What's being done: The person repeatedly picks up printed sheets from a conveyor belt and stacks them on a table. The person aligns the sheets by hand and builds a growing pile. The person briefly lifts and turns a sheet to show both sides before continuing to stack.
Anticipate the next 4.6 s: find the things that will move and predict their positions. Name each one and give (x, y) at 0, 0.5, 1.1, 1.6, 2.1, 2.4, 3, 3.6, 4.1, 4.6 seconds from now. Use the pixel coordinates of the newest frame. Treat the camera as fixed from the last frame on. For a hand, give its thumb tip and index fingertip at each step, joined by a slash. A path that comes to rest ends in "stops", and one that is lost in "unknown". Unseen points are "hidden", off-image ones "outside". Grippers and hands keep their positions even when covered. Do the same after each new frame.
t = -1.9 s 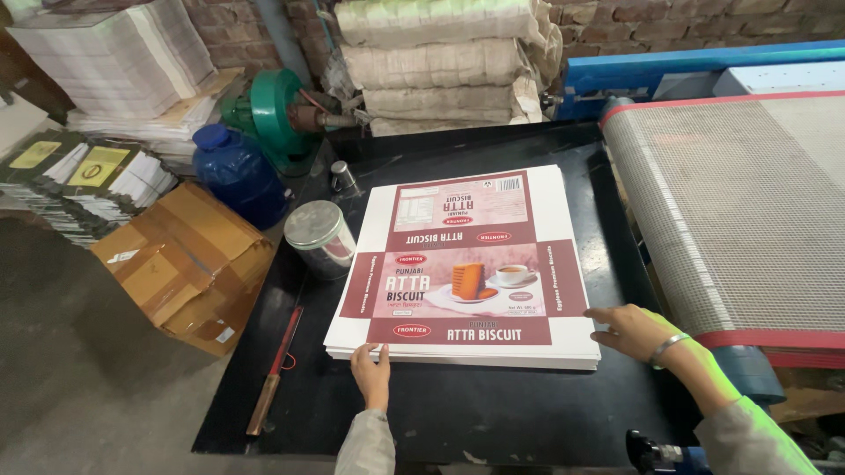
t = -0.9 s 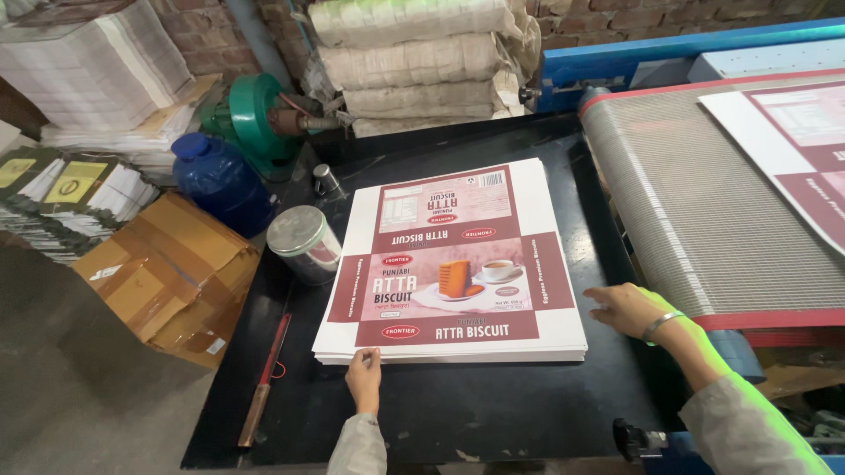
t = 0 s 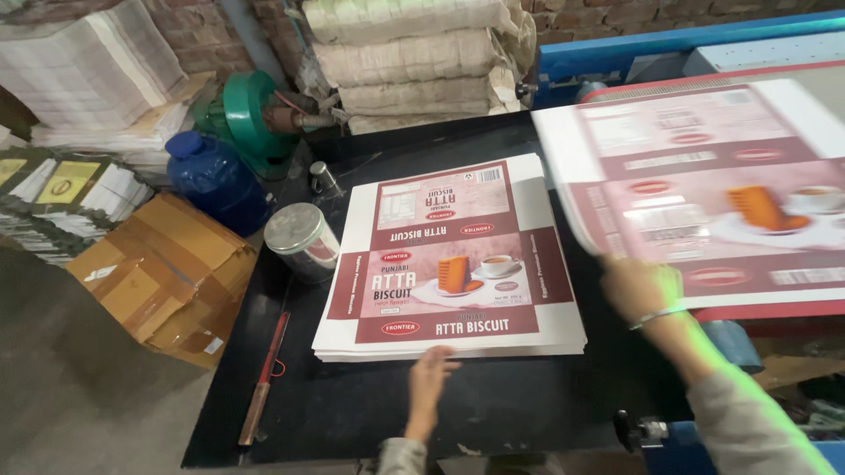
printed Atta Biscuit packaging sheet: (709, 185) (489, 247) (454, 248) (447, 249) (443, 248) (443, 248) (443, 248) (443, 248) (443, 248) hidden
printed Atta Biscuit packaging sheet: hidden hidden hidden hidden (813, 94) (813, 94) (813, 94) (787, 169) (694, 222) (458, 277)
left hand: (437, 346)/(449, 348) (415, 346)/(399, 320) (345, 350)/(337, 335) (318, 337)/(315, 322) (314, 329)/(306, 319) (344, 338)/(331, 331) (442, 342)/(436, 336) (439, 342)/(436, 338) (457, 309)/(472, 306) (367, 371)/(370, 342)
right hand: (616, 278)/(607, 269) (518, 361)/(510, 341) (582, 299)/(579, 281) (588, 300)/(584, 281) (589, 302)/(587, 283) (591, 298)/(589, 279) (613, 278)/(616, 259) (753, 267)/(783, 225) (555, 309)/(550, 302) (570, 261)/(579, 227)

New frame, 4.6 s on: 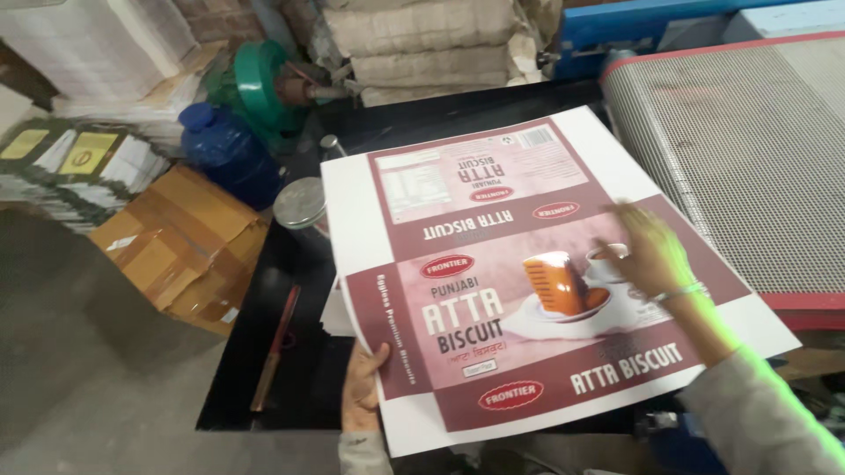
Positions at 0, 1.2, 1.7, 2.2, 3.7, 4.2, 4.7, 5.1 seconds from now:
printed Atta Biscuit packaging sheet: (508, 253) (216, 354) (197, 360) (162, 369) (210, 369) (230, 373) (286, 313) (321, 306)
left hand: (389, 345)/(391, 318) (285, 413)/(276, 380) (270, 419)/(258, 383) (270, 420)/(262, 383) (265, 429)/(261, 389) (240, 450)/(241, 402) (252, 452)/(238, 418) (247, 464)/(237, 430)
right hand: (597, 244)/(609, 209) (648, 220)/(644, 207) (645, 218)/(636, 205) (654, 219)/(644, 205) (658, 232)/(643, 213) (626, 242)/(608, 228) (665, 239)/(648, 212) (671, 245)/(655, 223)

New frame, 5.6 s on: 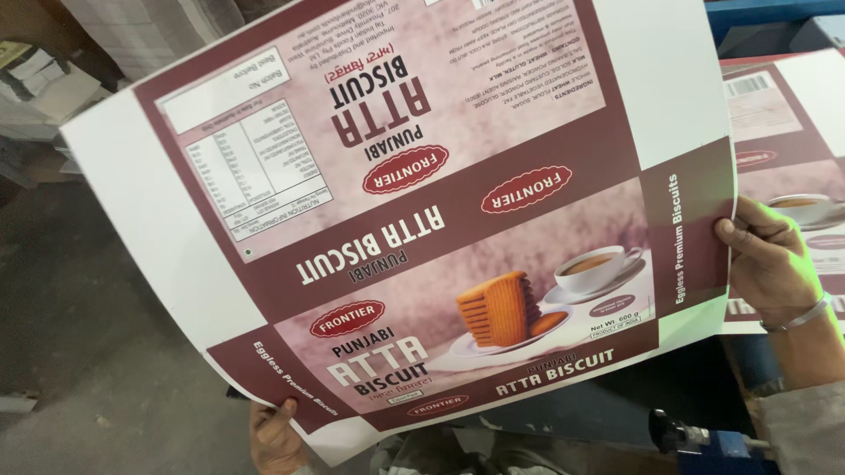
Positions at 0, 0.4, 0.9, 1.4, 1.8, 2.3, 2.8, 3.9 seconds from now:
printed Atta Biscuit packaging sheet: (442, 232) (438, 234) (455, 234) (450, 238) (454, 232) (450, 225) (456, 263) (497, 224)
printed Atta Biscuit packaging sheet: hidden hidden hidden hidden hidden (819, 97) (819, 97) (684, 132)
left hand: (293, 403)/(285, 376) (288, 401)/(281, 374) (291, 395)/(283, 367) (295, 396)/(286, 367) (289, 397)/(279, 367) (296, 387)/(282, 355) (319, 353)/(316, 341) (382, 243)/(376, 238)
right hand: (726, 225)/(713, 202) (724, 228)/(709, 205) (725, 231)/(711, 208) (733, 240)/(717, 218) (725, 227)/(706, 201) (706, 220)/(692, 192) (607, 251)/(604, 232) (611, 304)/(618, 307)

